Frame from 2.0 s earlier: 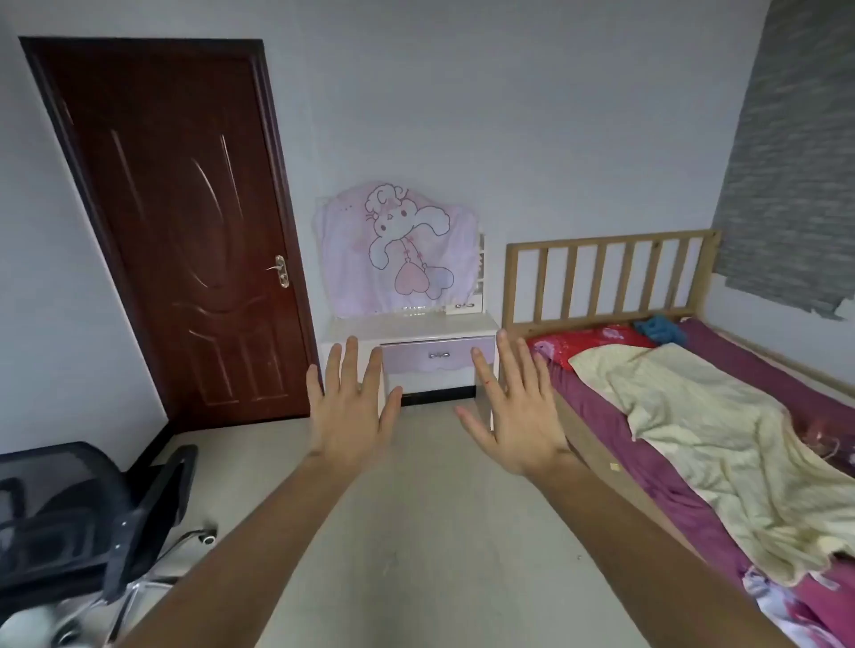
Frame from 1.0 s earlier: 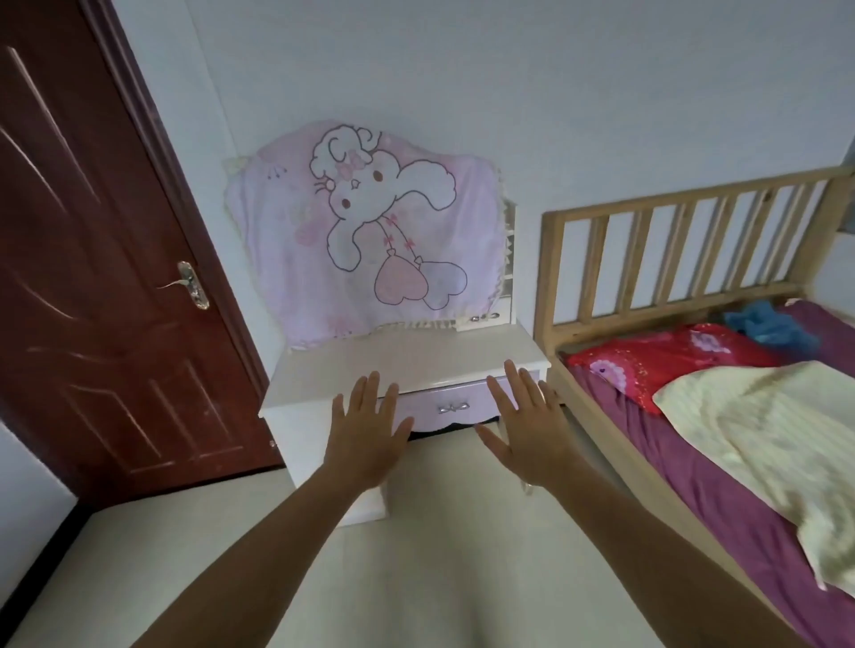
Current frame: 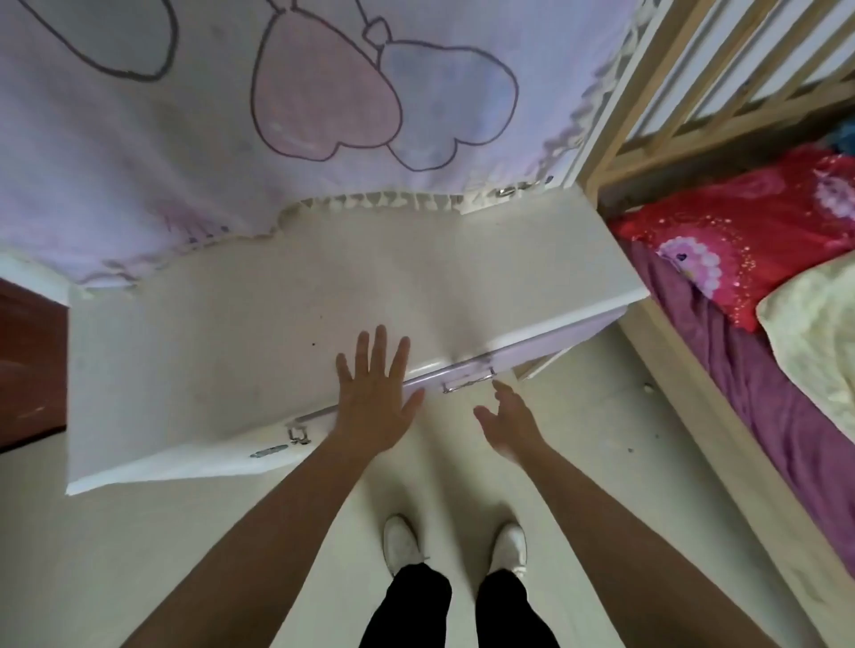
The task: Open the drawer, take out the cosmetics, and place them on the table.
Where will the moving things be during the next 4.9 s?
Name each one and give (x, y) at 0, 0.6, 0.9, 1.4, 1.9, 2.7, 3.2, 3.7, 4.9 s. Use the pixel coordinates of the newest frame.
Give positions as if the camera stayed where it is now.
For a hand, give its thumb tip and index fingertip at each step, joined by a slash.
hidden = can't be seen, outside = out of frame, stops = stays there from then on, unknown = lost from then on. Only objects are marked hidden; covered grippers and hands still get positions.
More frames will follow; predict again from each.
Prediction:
lilac-front wooden drawer: (481, 366) (474, 368) (474, 369) (486, 391) (497, 420) (503, 423) stops
beige foundation bottle with black cap: hidden hidden hidden (451, 398) (451, 398) (458, 441) (462, 443) (486, 430) (245, 280)
dark rectangular foundation bottle: hidden hidden hidden hidden (427, 433) (427, 433) (433, 433) (434, 461) (182, 295)
small white cosmetic bottle: hidden hidden hidden hidden (406, 404) (406, 404) (422, 420) (419, 441) (170, 287)
left hand: (420, 388)/(399, 345) (420, 404)/(400, 354) (419, 407)/(401, 354) (443, 437)/(401, 375) (465, 503)/(442, 493) (406, 459)/(421, 400) (407, 450)/(416, 409) (410, 486)/(409, 434) (203, 324)/(172, 293)
right hand: (477, 406)/(494, 383) (468, 382)/(459, 378) (469, 384)/(463, 384) (486, 431)/(481, 428) (508, 483)/(502, 472) (471, 452)/(462, 425) (483, 447)/(478, 429) (507, 446)/(504, 427) (248, 292)/(266, 265)

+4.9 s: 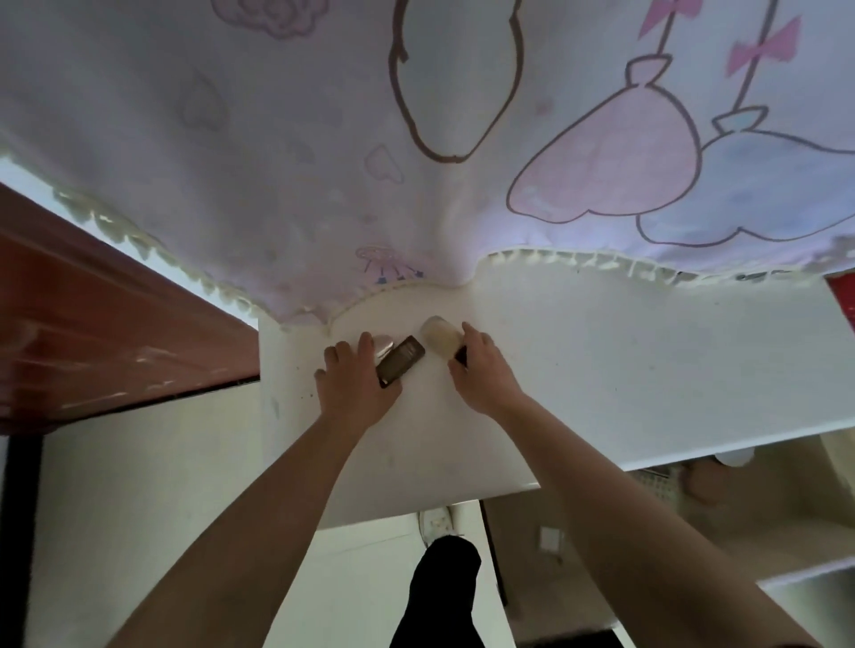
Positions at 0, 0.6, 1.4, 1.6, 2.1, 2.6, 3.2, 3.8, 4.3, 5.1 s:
dark rectangular foundation bottle: (398, 361) (378, 378) stops
small white cosmetic bottle: (381, 346) (360, 355) (333, 367) stops
peach makeup palette: (676, 444) (676, 444) (676, 444) (676, 444) (653, 459) (645, 465) (642, 477) (676, 494) (450, 426) (417, 388)
dark brown eyeshadow palette: (650, 457) (650, 457) (650, 457) (650, 457) hidden hidden hidden (666, 518) (448, 449) (392, 426)
rounded pink compact: (705, 480) (705, 480) (705, 480) (705, 480) (692, 492) (686, 521) hidden hidden (554, 427) (495, 406)
left hand: (399, 382)/(367, 341) (407, 379)/(367, 332) (648, 562)/(621, 511) (650, 518)/(656, 462) (635, 521)/(649, 475) (632, 505)/(640, 478) (629, 513)/(638, 487) (672, 541)/(655, 497) (433, 472)/(446, 434) (455, 458)/(463, 404)
right hand: (454, 358)/(467, 324) (483, 392)/(489, 338) (703, 526)/(708, 481) (704, 504)/(739, 448) (697, 487)/(708, 448) (687, 524)/(683, 465) (714, 518)/(714, 461) (733, 486)/(735, 463) (546, 438)/(559, 408) (541, 438)/(575, 378)

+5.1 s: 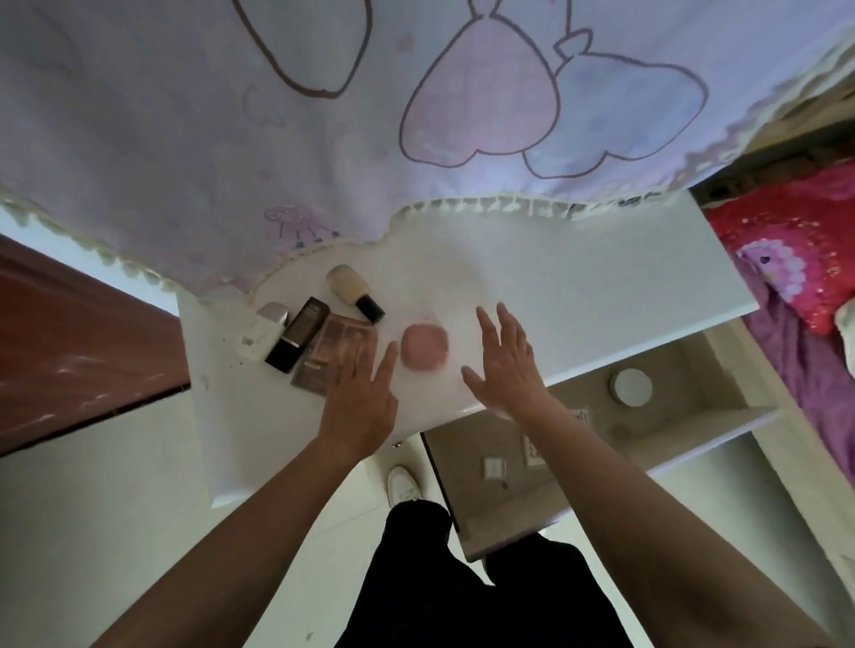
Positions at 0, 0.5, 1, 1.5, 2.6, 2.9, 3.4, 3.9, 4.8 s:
false eyelash box: (550, 440) (550, 440) (550, 438) (575, 418) (299, 297) stops
round powder jar with white lid: (631, 387) (631, 387) (629, 392) (658, 396) (395, 291) stops
square mirrored silver compact: hidden hidden hidden hidden hidden hidden hidden (527, 405) (544, 426)
clear eyeshadow palette: hidden hidden hidden hidden hidden hidden hidden (604, 356) (577, 402)
left hand: (385, 394)/(388, 345) (565, 457)/(575, 421) (549, 469)/(564, 418) (592, 456)/(579, 401) (335, 312)/(286, 289) (444, 372)/(422, 345) (518, 465)/(506, 431) (514, 455)/(493, 412) (548, 445)/(520, 411)
right hand: (463, 366)/(486, 306) (616, 437)/(639, 395) (613, 410)/(620, 379) (637, 397)/(665, 381) (389, 312)/(400, 281) (494, 337)/(505, 319) (560, 423)/(578, 389) (560, 446)/(541, 409) (579, 436)/(569, 404)

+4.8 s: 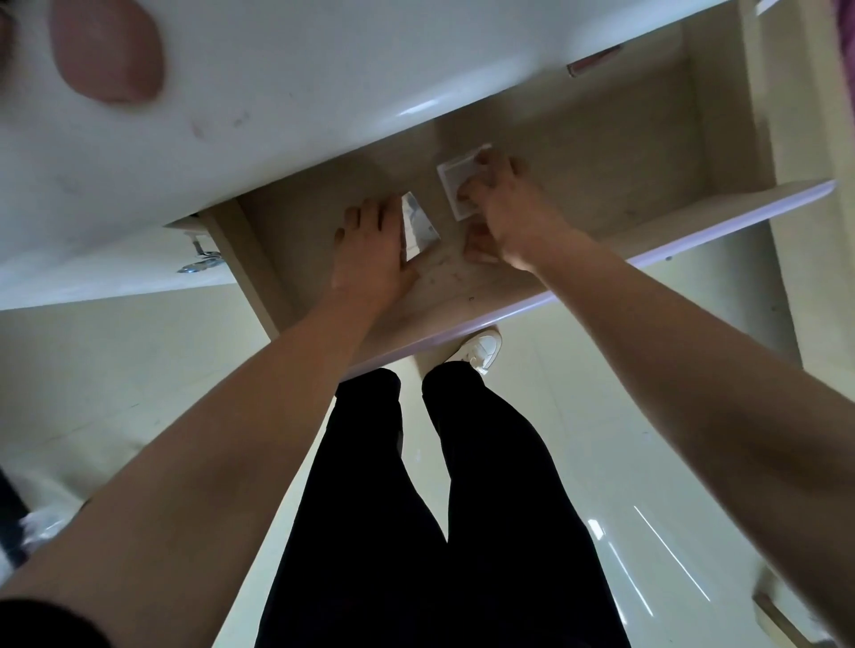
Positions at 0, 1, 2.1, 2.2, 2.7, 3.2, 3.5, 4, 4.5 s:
square mirrored silver compact: (415, 224) (123, 153) (17, 133) stops
clear eyeshadow palette: (466, 182) (253, 156) (116, 95) stops
small white square eyeshadow case: (347, 285) (347, 285) (347, 285) (347, 285) (347, 285) (355, 284) (360, 283) (194, 153) outside
small pink square blush case: (480, 243) (480, 243) (480, 243) (480, 243) (480, 243) (448, 234) (425, 226) (373, 211) (120, 8)
dark rose blush case: (594, 60) hidden hidden hidden (538, 147) (496, 156) (464, 162) (394, 176) outside
left hand: (423, 254)/(389, 205) (148, 196)/(86, 159) (440, 272)/(446, 207) (447, 264)/(438, 203) (444, 280)/(438, 212) (397, 298)/(332, 254) (378, 293)/(348, 259) (214, 182)/(173, 131) (15, 82)/(3, 67)
right hand: (475, 241)/(468, 191) (249, 212)/(272, 156) (536, 187)/(584, 146) (544, 154)/(603, 97) (550, 157)/(539, 126) (467, 256)/(465, 220) (467, 252)/(464, 221) (354, 180)/(385, 144) outside

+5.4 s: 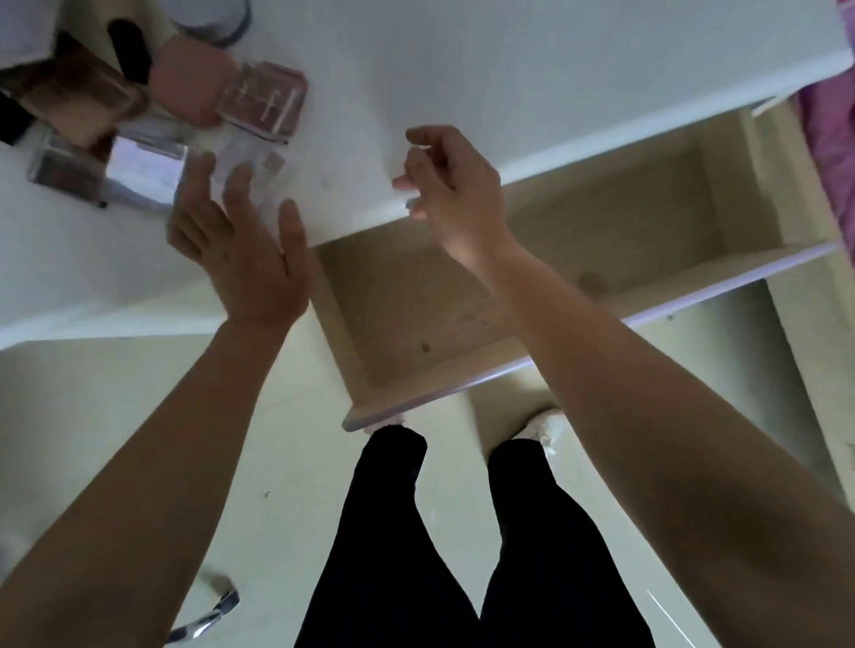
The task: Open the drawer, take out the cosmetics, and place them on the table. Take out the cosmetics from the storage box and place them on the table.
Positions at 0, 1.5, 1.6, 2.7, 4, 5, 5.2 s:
lilac-front wooden drawer: (561, 274) (537, 218) (527, 206) (537, 194) hidden hidden hidden
left hand: (280, 200)/(244, 169) (490, 255)/(435, 159) (472, 231)/(435, 142) (475, 183)/(458, 131) unknown
right hand: (422, 158)/(413, 143) (609, 199)/(606, 106) (611, 170)/(604, 101) (605, 159)/(591, 80) unknown

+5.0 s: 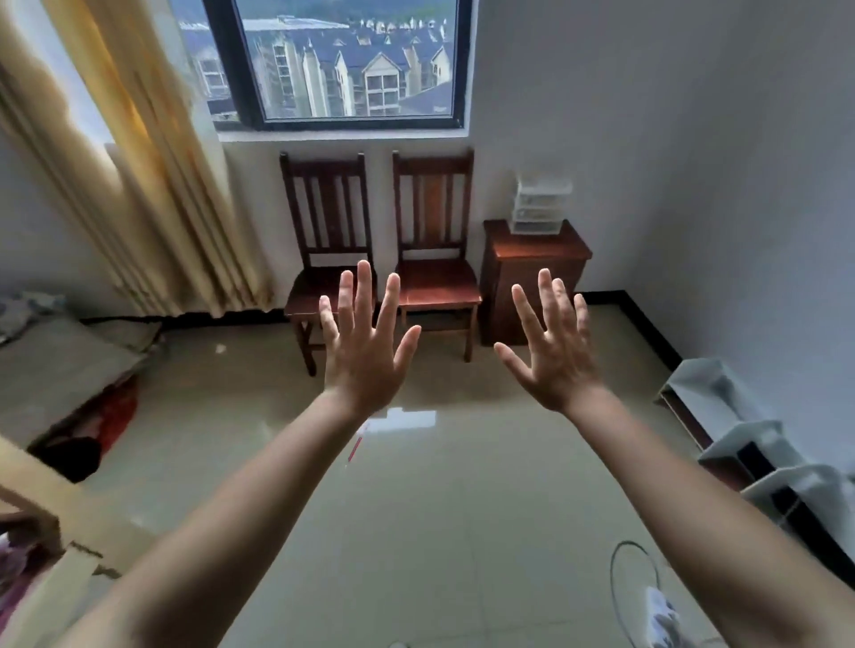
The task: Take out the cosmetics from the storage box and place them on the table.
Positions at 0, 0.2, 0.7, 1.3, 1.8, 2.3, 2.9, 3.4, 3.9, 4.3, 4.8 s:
clear plastic organizer drawer: (538, 202) (538, 202) (538, 202) (538, 202) (538, 202) (545, 206) (546, 210) (549, 218) stops
left hand: (414, 328)/(390, 281) (468, 252)/(455, 213) (548, 194)/(538, 174) (539, 175)/(532, 158) (522, 186)/(529, 178) (523, 192)/(529, 187) (531, 188)/(530, 190) (532, 188)/(530, 191) (524, 198)/(527, 191) (529, 203)/(530, 202) (536, 212)/(538, 210)
right hand: (501, 345)/(520, 289) (546, 265)/(572, 220) (608, 200)/(630, 176) (576, 181)/(591, 172) (552, 201)/(551, 201) (546, 207)/(544, 202) (542, 207)/(539, 205) (548, 217)/(550, 216) (556, 198)/(558, 198) (552, 210)/(554, 205) (562, 202)/(566, 205)

